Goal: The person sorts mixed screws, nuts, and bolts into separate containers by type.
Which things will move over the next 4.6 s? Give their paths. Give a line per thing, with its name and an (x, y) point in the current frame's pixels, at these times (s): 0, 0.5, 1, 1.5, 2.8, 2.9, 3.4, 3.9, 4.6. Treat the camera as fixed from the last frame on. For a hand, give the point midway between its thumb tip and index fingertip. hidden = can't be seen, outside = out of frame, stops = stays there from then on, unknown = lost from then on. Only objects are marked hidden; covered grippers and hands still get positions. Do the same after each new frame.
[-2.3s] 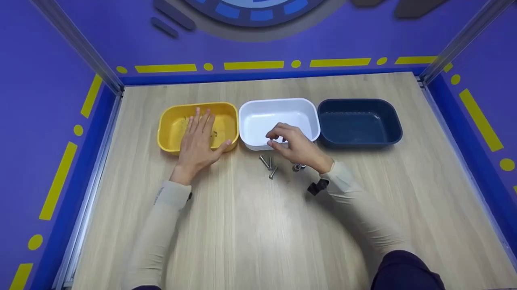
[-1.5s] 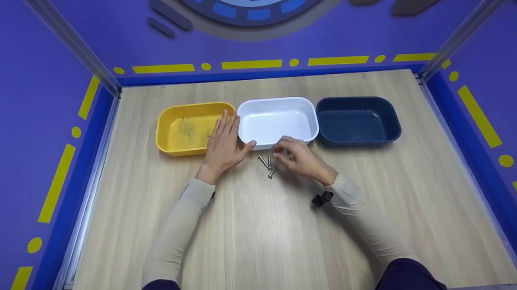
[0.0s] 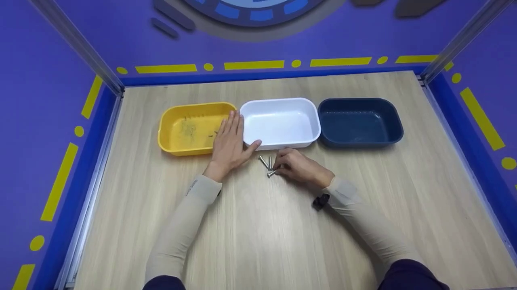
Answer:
silver bolt: (273, 172) (273, 172) (271, 172) (271, 165) (268, 136) (269, 134) (270, 124) (273, 117) (282, 119)
right hand: (277, 175) (277, 175) (276, 174) (275, 168) (274, 138) (275, 137) (276, 127) (279, 121) (281, 118)

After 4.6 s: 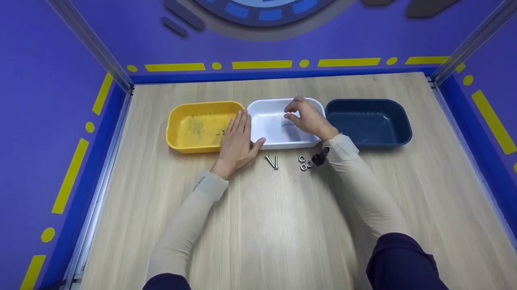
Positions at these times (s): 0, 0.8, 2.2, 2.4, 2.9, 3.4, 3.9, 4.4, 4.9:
right hand: (288, 118) (286, 123) (283, 146) (282, 150) (279, 160) (279, 166) (279, 167) (279, 170) (280, 172)

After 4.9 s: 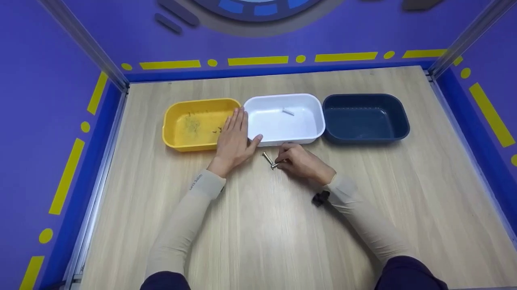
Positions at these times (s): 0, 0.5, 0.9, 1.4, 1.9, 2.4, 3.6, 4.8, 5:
silver bolt: (276, 165) (276, 166) (276, 165) (275, 163) (276, 160) (277, 153) (281, 141) (281, 119) (280, 116)
right hand: (278, 168) (280, 168) (280, 167) (279, 167) (279, 164) (281, 157) (287, 146) (286, 123) (285, 121)

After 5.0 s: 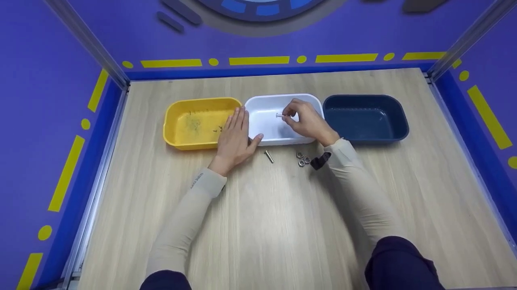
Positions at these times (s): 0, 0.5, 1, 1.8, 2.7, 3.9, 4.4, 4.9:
right hand: (286, 121) (286, 117) (287, 114) (289, 117) (285, 132) (281, 152) (275, 161) (273, 164)

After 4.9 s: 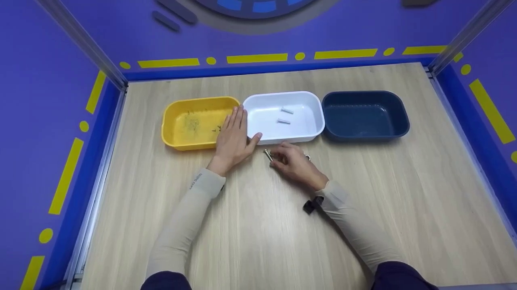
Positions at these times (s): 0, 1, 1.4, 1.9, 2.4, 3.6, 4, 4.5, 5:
silver bolt: (268, 155) (267, 156) (265, 157) (264, 160) (265, 160) (273, 144) (274, 137) (277, 123) (278, 115)
right hand: (273, 163) (271, 163) (270, 163) (271, 163) (272, 161) (281, 149) (282, 141) (285, 127) (286, 119)

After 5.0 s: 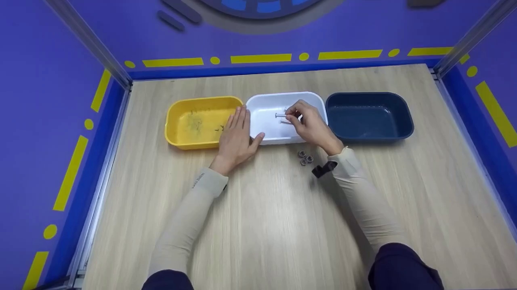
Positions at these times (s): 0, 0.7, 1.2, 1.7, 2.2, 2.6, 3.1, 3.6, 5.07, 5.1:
silver bolt: (281, 115) (280, 104) (280, 102) (299, 118) stops
right hand: (289, 119) (289, 109) (289, 106) (291, 103) (291, 104) (293, 105) (302, 109) (319, 109) (371, 113) (372, 113)

